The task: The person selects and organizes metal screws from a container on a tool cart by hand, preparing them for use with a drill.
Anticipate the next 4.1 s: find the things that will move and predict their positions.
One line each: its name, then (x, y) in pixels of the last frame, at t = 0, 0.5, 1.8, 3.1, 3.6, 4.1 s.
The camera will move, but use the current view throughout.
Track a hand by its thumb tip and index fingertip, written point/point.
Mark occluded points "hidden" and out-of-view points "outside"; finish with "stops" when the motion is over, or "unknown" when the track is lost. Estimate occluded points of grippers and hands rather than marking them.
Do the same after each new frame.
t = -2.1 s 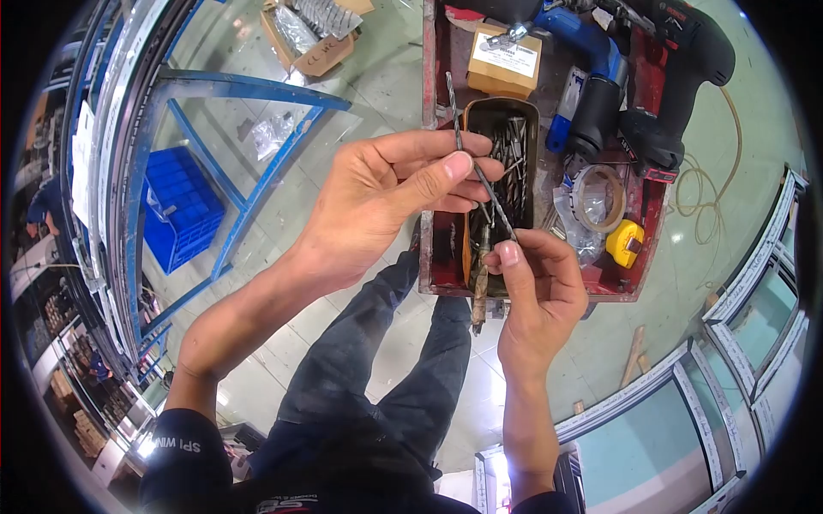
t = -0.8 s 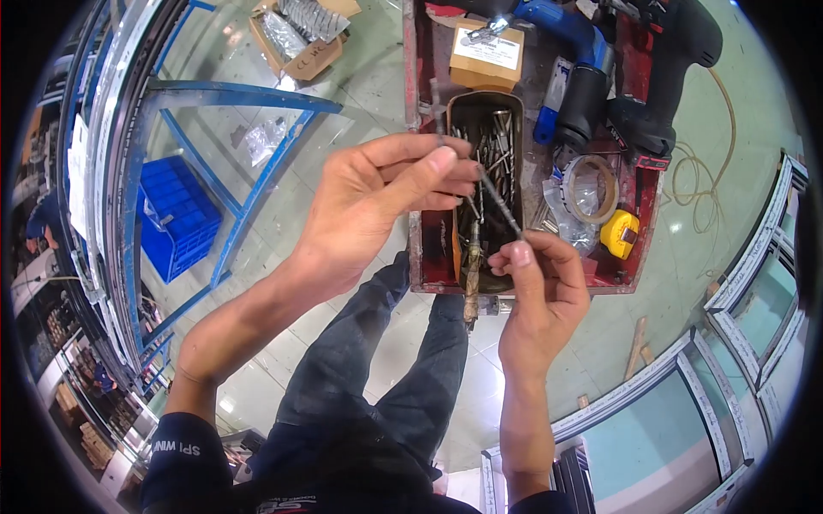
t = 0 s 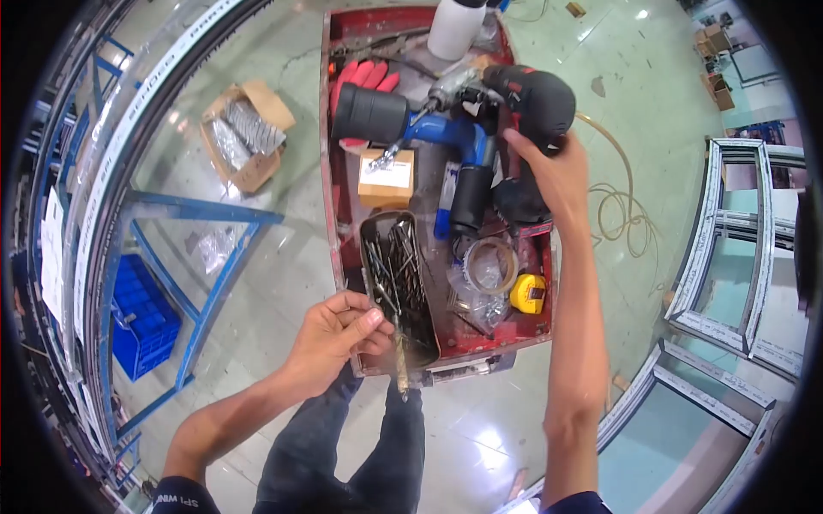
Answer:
black and red cordless drill: (534, 128) (620, 270) (438, 439) (455, 461) (450, 453) (446, 452)
left hand: (371, 310)/(375, 309) (289, 278)/(316, 312) (416, 328)/(421, 349) (430, 349)/(450, 380) (418, 342)/(454, 374) (426, 342)/(446, 367)
right hand: (515, 133)/(540, 125) (599, 299)/(584, 272) (402, 450)/(422, 436) (419, 452)/(429, 451) stops

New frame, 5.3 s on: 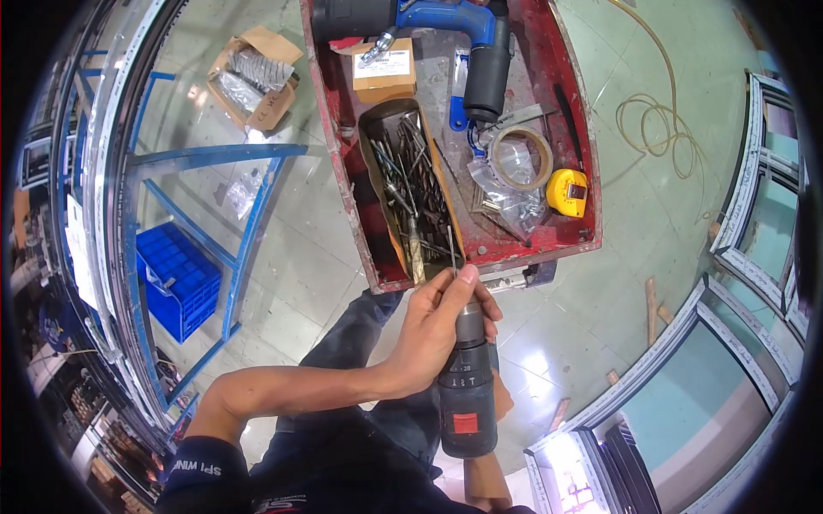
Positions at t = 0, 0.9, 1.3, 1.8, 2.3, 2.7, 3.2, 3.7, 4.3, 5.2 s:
black and red cordless drill: (467, 389) (458, 398) (470, 394) (714, 315) (639, 43) (586, 31) stops
small cardboard box of screws: (385, 68) (385, 68) (385, 68) (385, 68) (385, 68) (385, 68) (385, 68) (385, 68) (381, 66) (323, 109)
blue and black rivet gun: (453, 17) (453, 17) (453, 17) (453, 17) (453, 17) (453, 17) (453, 17) (453, 17) (436, 10) outside
left hand: (468, 266)/(483, 295) (495, 359)/(477, 357) (497, 362)/(491, 349) (386, 243)/(388, 221) (345, 284)/(375, 267) (303, 483)/(337, 452) unknown
right hand: (454, 368)/(465, 362) (467, 384)/(477, 380) (477, 389)/(491, 377) (673, 292)/(690, 254) (583, 50)/(586, 50) (544, 50)/(557, 48) (493, 245)/(518, 222) (359, 136)/(398, 72) (376, 86)/(412, 42) (340, 171)/(308, 69)

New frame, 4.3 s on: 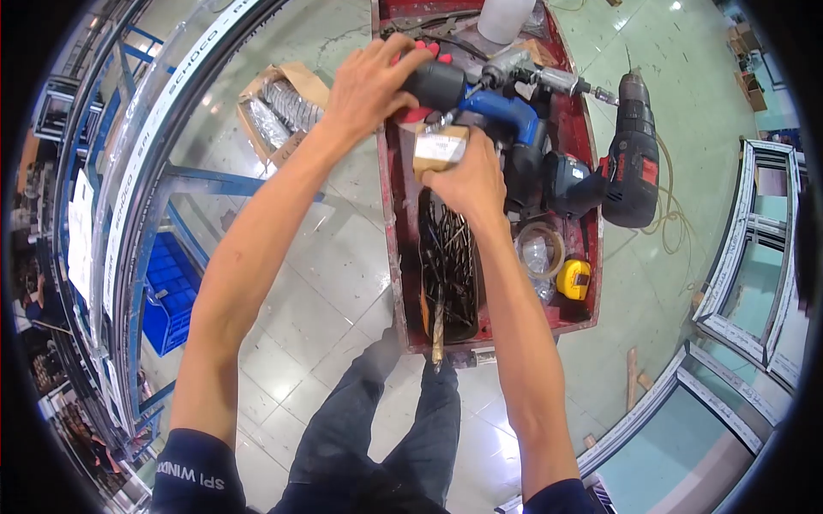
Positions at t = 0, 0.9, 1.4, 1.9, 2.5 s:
small cardboard box of screws: (440, 150) (409, 194) (433, 243) stops
blue and black rivet gun: (495, 108) (474, 99) stops
left hand: (414, 97)/(428, 55) (430, 245)/(394, 130) (441, 302)/(422, 194) (448, 307)/(422, 193) (452, 299)/(421, 190)
right hand: (436, 171)/(472, 135) (417, 253)/(421, 165) (520, 179)/(534, 157) (500, 206)/(471, 199) (463, 226)/(459, 208)

